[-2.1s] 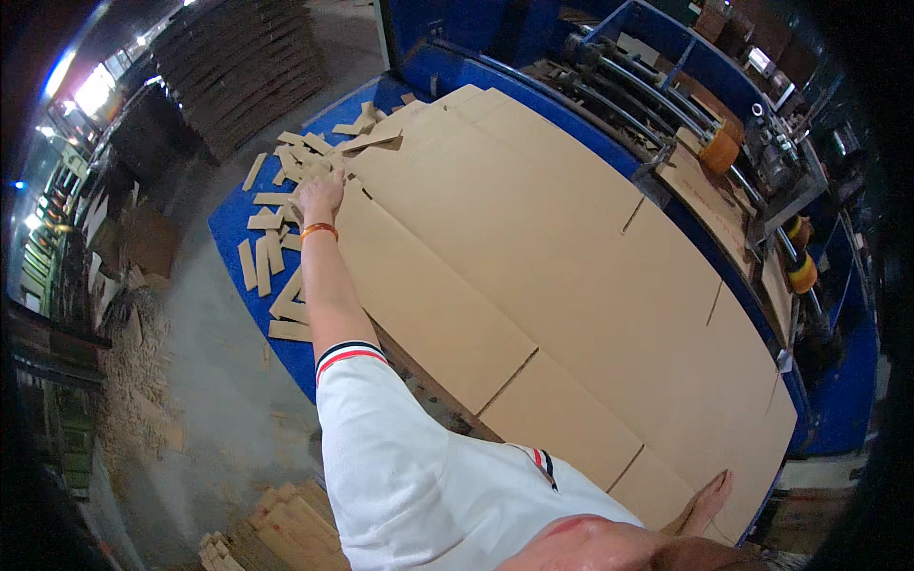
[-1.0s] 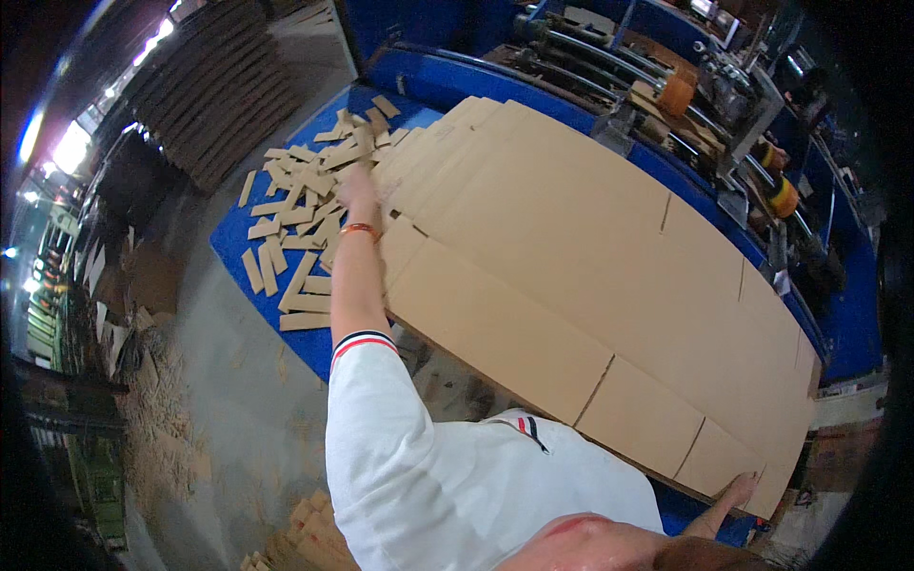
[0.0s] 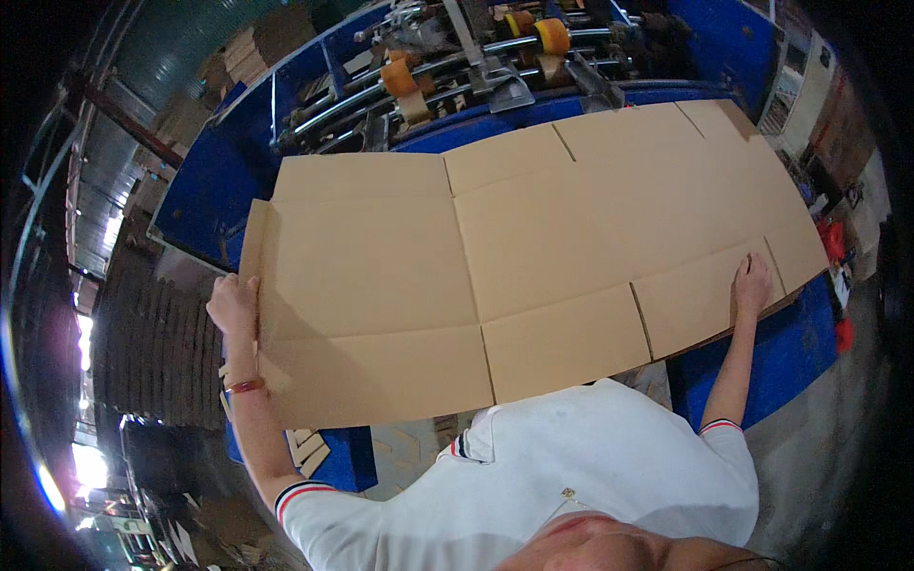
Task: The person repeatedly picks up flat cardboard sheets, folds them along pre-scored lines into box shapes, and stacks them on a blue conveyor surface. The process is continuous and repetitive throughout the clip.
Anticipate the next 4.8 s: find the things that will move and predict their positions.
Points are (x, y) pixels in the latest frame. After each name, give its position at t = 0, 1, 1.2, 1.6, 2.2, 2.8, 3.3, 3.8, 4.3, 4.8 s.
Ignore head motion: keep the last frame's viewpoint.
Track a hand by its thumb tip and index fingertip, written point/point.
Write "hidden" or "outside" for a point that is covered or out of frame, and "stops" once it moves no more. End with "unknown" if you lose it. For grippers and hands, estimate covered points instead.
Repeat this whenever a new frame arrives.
printed cardboard box blank: (528, 243) (522, 224) (500, 211) (525, 190) (519, 211) (494, 167) (486, 163) (486, 126) (470, 103) (470, 103)
printed cardboard box blank: hidden (535, 332) (535, 332) (535, 332) (535, 332) (535, 332) (535, 332) (535, 332) (451, 299) (424, 281)
left hand: (255, 281)/(238, 282) (291, 323)/(284, 318) (334, 317)/(326, 310) (456, 340)/(481, 310) (444, 308)/(468, 281) (442, 247)/(457, 222) (442, 233)/(446, 214) (443, 224)/(404, 200) (293, 336)/(280, 352) (186, 385)/(207, 342)
right hand: (747, 260)/(754, 255) (779, 319)/(786, 308) (713, 258)/(725, 237) (620, 294)/(608, 268) (586, 288)/(574, 266) (585, 207)/(570, 186) (598, 193)/(588, 169) (610, 167)/(636, 145) (607, 174)/(626, 151) (634, 230)/(647, 210)

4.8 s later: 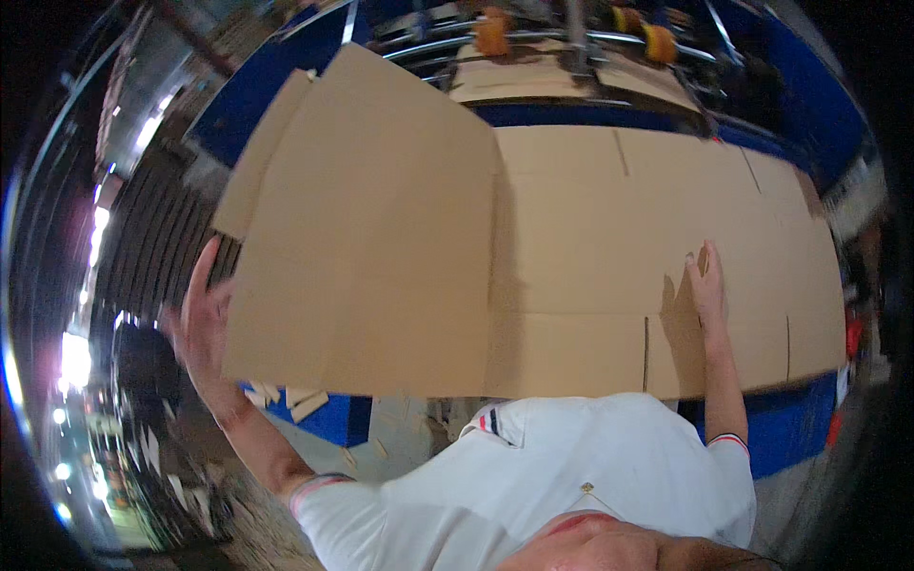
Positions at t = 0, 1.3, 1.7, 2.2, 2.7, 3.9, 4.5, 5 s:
printed cardboard box blank: (543, 250) (635, 208) (624, 181) (579, 86) (579, 86) (579, 86) hidden hidden
printed cardboard box blank: hidden (587, 352) (587, 352) (587, 352) (561, 250) (576, 243) (614, 204) (599, 185)
left hand: (188, 301)/(224, 256) (503, 310)/(536, 282) (498, 278)/(537, 257) (460, 209)/(452, 182) (344, 252)/(329, 262) (311, 271)/(300, 262) (492, 306)/(526, 273) (509, 266)/(542, 241)
right hand: (694, 257)/(709, 242) (716, 298)/(712, 278) (637, 298)/(631, 274) (672, 192)/(677, 174) (694, 241)/(696, 227) (797, 405)/(792, 398) (720, 300)/(721, 274) (650, 283)/(644, 257)

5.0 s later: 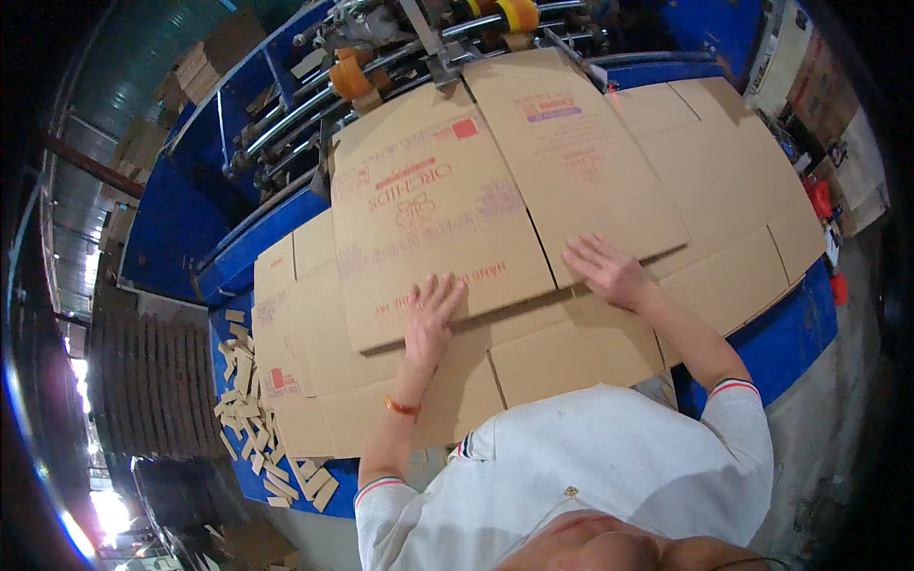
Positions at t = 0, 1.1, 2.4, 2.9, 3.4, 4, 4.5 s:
printed cardboard box blank: (500, 200) (418, 99) hidden hidden hidden hidden hidden
printed cardboard box blank: (557, 343) (557, 343) (492, 287) (501, 259) (469, 266) (512, 220) (497, 220)
left hand: (443, 314)/(463, 281) (302, 246)/(295, 266) (224, 322)/(226, 302) (325, 430)/(305, 417) (295, 376)/(288, 373) (444, 367)/(469, 333) (438, 357)/(460, 323)
right hand: (588, 275)/(571, 254) (601, 167)/(601, 154) (599, 213)/(597, 189) (788, 304)/(797, 307) (752, 296)/(764, 278) (612, 324)/(602, 292) (611, 319)/(597, 287)

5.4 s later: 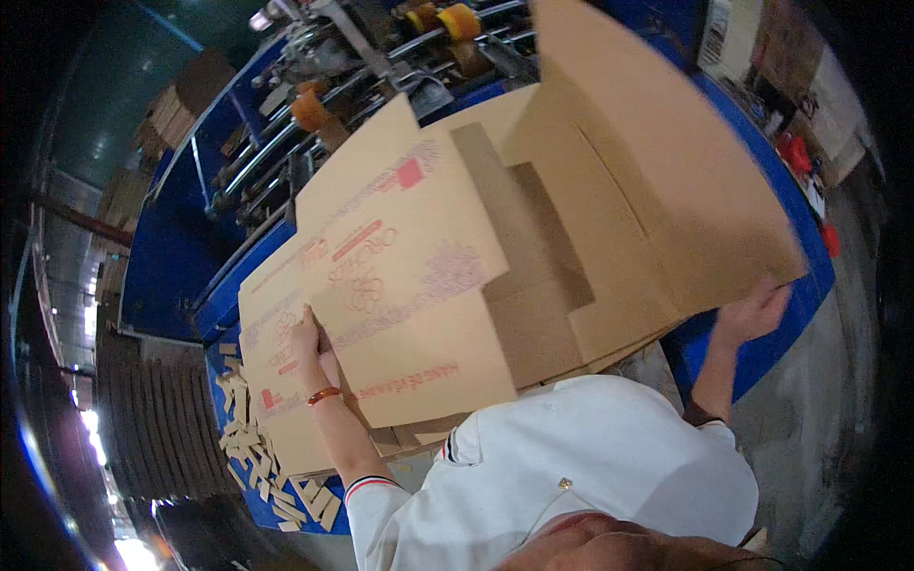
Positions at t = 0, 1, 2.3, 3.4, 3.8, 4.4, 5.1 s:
printed cardboard box blank: (528, 250) (528, 86) (493, 63) (520, 124) (500, 251) (500, 251) (469, 231)
left hand: (309, 307)/(309, 324) (271, 284)/(295, 277) (181, 196)/(227, 165) (293, 220)/(313, 221) (464, 426)/(440, 373) (336, 391)/(323, 373) (413, 373)/(429, 338)
right hand: (760, 268)/(767, 259) (722, 194)/(724, 132) (570, 373)/(627, 296) (642, 140)/(626, 109) (523, 230)/(535, 202) (763, 277)/(767, 266) (589, 287)/(567, 267)

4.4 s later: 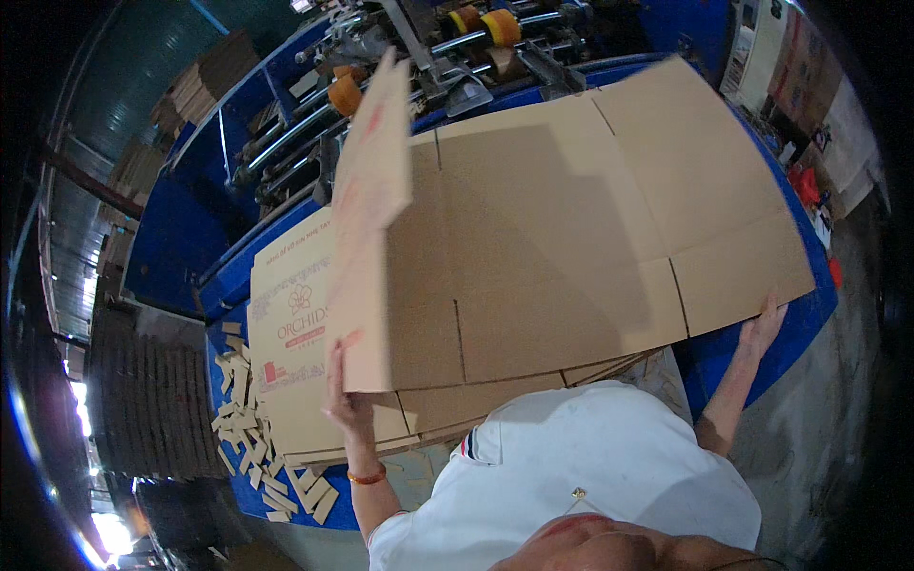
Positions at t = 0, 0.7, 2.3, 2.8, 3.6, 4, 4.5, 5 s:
printed cardboard box blank: (536, 243) (502, 225) (416, 110) hidden hidden hidden hidden hidden
printed cardboard box blank: (307, 335) (307, 335) (402, 288) (379, 227) (513, 283) (479, 267) (470, 249) (508, 237)
left hand: (355, 370)/(343, 350) (435, 359)/(457, 324) (238, 352)/(251, 374) (185, 363)/(212, 345) (302, 434)/(280, 416) (280, 401)/(237, 390) (339, 367)/(336, 359) (410, 355)/(399, 322)
right hand: (775, 289)/(777, 280) (617, 285)/(598, 264) (483, 115)/(497, 113) unknown

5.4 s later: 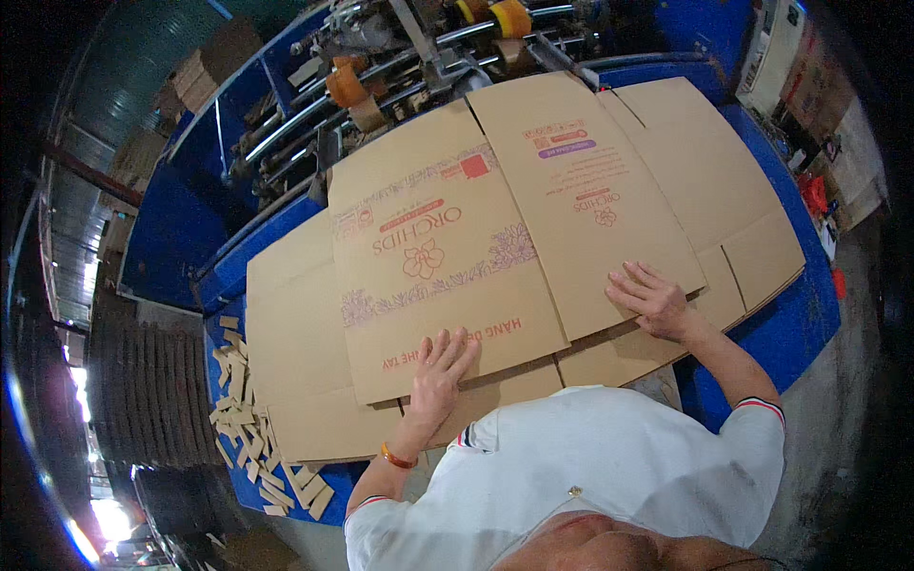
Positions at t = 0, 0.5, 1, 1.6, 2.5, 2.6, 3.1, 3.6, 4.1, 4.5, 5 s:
printed cardboard box blank: (507, 228) (498, 209) (467, 157) (436, 81) (436, 81) (436, 81) hidden hidden hidden hidden hidden
small cardboard offcut strip: hidden hidden hidden hidden (253, 290) (253, 290) (261, 272) (251, 267) (225, 388) hidden hidden
left hand: (450, 376)/(474, 342) (437, 336)/(459, 302) (418, 257)/(438, 223) (319, 286)/(291, 276) (264, 322)/(253, 332) (265, 313)/(255, 323) (270, 270)/(271, 279) (256, 256)/(251, 269) (209, 363)/(228, 374) (271, 305)/(263, 312) (260, 335)/(260, 356)
right hand: (641, 308)/(609, 289) (632, 269)/(605, 249) (585, 187)/(568, 170) (582, 161)/(587, 147) (626, 152)/(626, 142) (628, 152)/(628, 142) (640, 153)/(644, 146) (650, 152)/(650, 143) (643, 147)/(648, 140) (632, 149)/(636, 145) (631, 143)/(632, 146)

